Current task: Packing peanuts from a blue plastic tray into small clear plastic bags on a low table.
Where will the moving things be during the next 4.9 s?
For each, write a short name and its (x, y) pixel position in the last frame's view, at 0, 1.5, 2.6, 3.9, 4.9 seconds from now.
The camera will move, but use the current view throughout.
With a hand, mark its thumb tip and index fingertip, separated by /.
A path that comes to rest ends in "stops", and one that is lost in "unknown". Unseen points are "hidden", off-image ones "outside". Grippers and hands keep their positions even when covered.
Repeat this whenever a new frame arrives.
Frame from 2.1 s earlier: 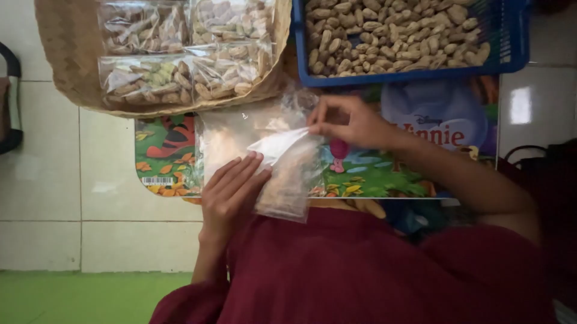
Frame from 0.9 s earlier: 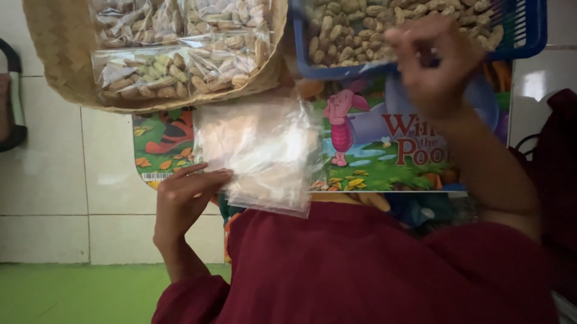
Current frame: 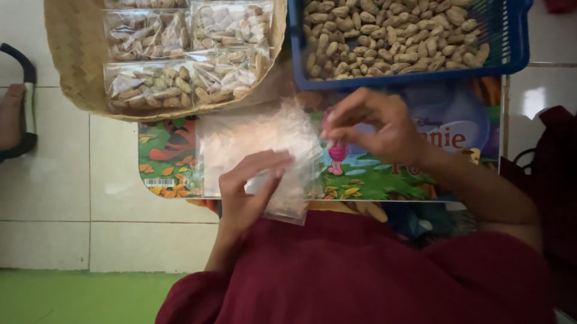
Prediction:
small clear plastic bag: (269, 151) (298, 129) (268, 157) (304, 172) (357, 174)
left hand: (288, 170)/(286, 158) (280, 161)/(255, 150) (279, 148)/(276, 123) (326, 180)/(340, 171) (326, 188)/(366, 149)
right hand: (331, 133)/(330, 115) (322, 170)/(324, 164) (297, 148)/(288, 133) (325, 202)/(291, 123) (357, 227)/(331, 173)

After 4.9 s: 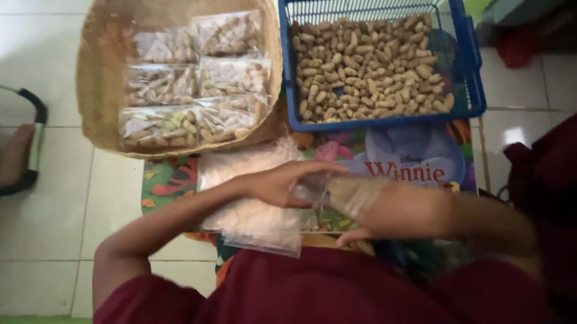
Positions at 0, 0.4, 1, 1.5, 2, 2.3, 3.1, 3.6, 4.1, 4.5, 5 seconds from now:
small clear plastic bag: (338, 193) (320, 172) (329, 135) (331, 134) (331, 133) (329, 130) (334, 132) (331, 131) (328, 131) (331, 133) (333, 131)
peanut in shell: hidden hidden hidden (347, 91) (349, 157) (347, 152) (342, 161) (335, 161) (330, 163) stops
peanut in shell: hidden hidden hidden hidden hidden hidden (368, 72) (309, 164) stops
left hand: (311, 207)/(344, 170) (317, 198)/(341, 174) (317, 175)/(343, 134) (319, 179)/(345, 135) (318, 179)/(344, 133) (314, 180)/(343, 131) (312, 185)/(343, 126) (308, 185)/(339, 126) (300, 174)/(337, 120) (303, 179)/(340, 126) (303, 178)/(341, 126)
right hand: (340, 243)/(314, 192) (335, 201)/(321, 188) (347, 86)/(344, 84) (364, 96)/(350, 65) (395, 79)/(391, 56) (384, 77)/(378, 70) (376, 89)/(367, 56) (414, 151)/(408, 145) (329, 105)/(322, 87) (343, 78)/(331, 69) (366, 48)/(366, 24)

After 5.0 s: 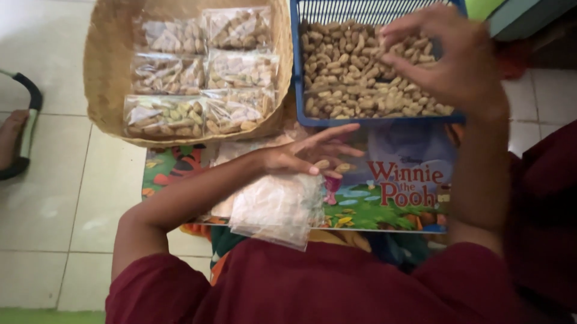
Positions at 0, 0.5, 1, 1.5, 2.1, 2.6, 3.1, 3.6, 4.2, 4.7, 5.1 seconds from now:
peanut in shell: hidden hidden hidden (411, 60) (340, 267) (340, 267) hidden hidden hidden (350, 165) (344, 218)
peanut in shell: hidden hidden hidden hidden hidden (377, 66) (331, 168) (330, 164) (329, 165) (332, 172) (332, 170)
left hand: (317, 177)/(353, 130) (315, 177)/(352, 128) (314, 179)/(351, 129) (315, 179)/(352, 130) (315, 179)/(351, 129) (315, 179)/(350, 130) (321, 178)/(357, 131) (320, 175)/(356, 127) (319, 179)/(355, 129) (324, 187)/(361, 136) (324, 185)/(360, 135)
right hand: (384, 56)/(387, 33) (389, 63)/(381, 31) (370, 96)/(353, 83) (401, 81)/(394, 62) (338, 98)/(331, 89) (383, 89)/(378, 75) (331, 266)/(307, 262) (345, 279)/(335, 277) (371, 197)/(380, 198) (351, 76)/(345, 64) (347, 104)/(338, 96)

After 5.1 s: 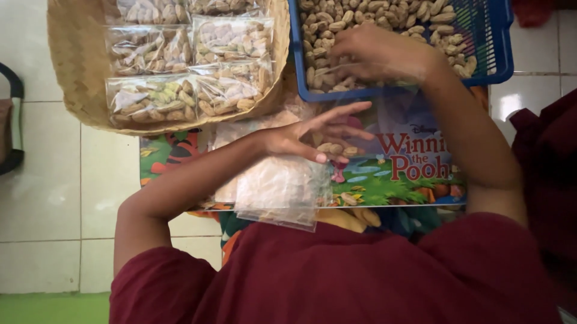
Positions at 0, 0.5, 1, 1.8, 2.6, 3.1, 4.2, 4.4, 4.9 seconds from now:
small clear plastic bag: (353, 112) (354, 113) (348, 115) (351, 106) (284, 66) (289, 53) (320, 55) (321, 68) (350, 86)
left hand: (325, 165)/(363, 108) (324, 166)/(362, 108) (324, 158)/(360, 103) (318, 157)/(359, 98) (267, 80)/(296, 25) (267, 84)/(297, 45) (296, 93)/(301, 67) (308, 114)/(305, 51) (330, 140)/(339, 87)
right hand: (349, 73)/(339, 65) (397, 42)/(400, 19) (320, 240)/(299, 233) (335, 182)/(335, 185) (378, 78)/(362, 44) (325, 86)/(315, 69) (331, 82)/(323, 62) (336, 96)/(323, 67) outside

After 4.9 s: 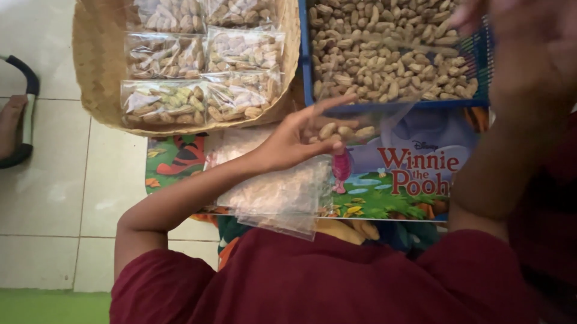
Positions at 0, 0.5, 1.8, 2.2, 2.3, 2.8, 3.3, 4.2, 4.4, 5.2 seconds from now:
small clear plastic bag: (361, 95) (356, 113) (356, 120) (357, 118) (357, 118) (355, 117) (354, 117) (354, 119) (344, 121) (348, 123)
peanut in shell: hidden hidden hidden (329, 59) (355, 24) hidden hidden hidden hidden hidden
left hand: (338, 147)/(350, 95) (341, 157)/(356, 108) (342, 172)/(363, 120) (341, 172)/(361, 121) (341, 171)/(361, 120) (342, 170)/(361, 117) (340, 171)/(362, 121) (342, 172)/(364, 119) (340, 171)/(363, 122) (337, 172)/(361, 120)
right hand: (517, 11)/(477, 11) (400, 82)/(393, 68) (337, 55)/(338, 42) (340, 63)/(341, 54) (359, 44)/(366, 31) (359, 83)/(348, 68) (393, 48)/(379, 27) (380, 59)/(367, 30) (374, 73)/(364, 56) (345, 47)/(341, 40)

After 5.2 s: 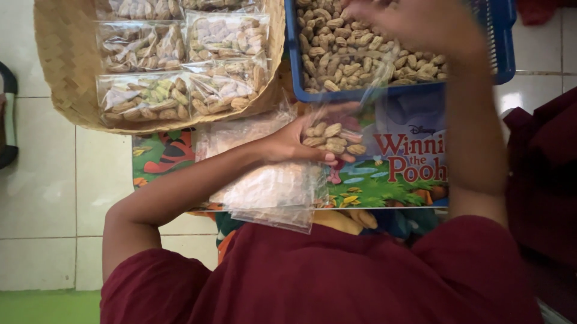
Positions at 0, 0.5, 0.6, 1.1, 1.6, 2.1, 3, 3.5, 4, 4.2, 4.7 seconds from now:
small clear plastic bag: (343, 110) (344, 117) (346, 115) (344, 111) (350, 102) (376, 91) (354, 81) (357, 69) (361, 63) (354, 68) (351, 73)
left hand: (332, 161)/(356, 107) (334, 163)/(358, 109) (335, 162)/(358, 109) (331, 146)/(352, 108) (321, 123)/(350, 92) (331, 142)/(332, 114) (328, 128)/(325, 107) (325, 119)/(322, 96) (325, 118)/(328, 83) (331, 126)/(336, 92) (324, 130)/(332, 106)
right hand: (337, 28)/(333, 21) (343, 71)/(332, 65) (343, 59)/(338, 54) (376, 56)/(351, 42) (376, 144)/(332, 101) (341, 135)/(343, 117) (342, 122)/(343, 107) (345, 116)/(341, 95) (356, 110)/(351, 93) (354, 112)/(350, 93) (354, 114)/(347, 97)

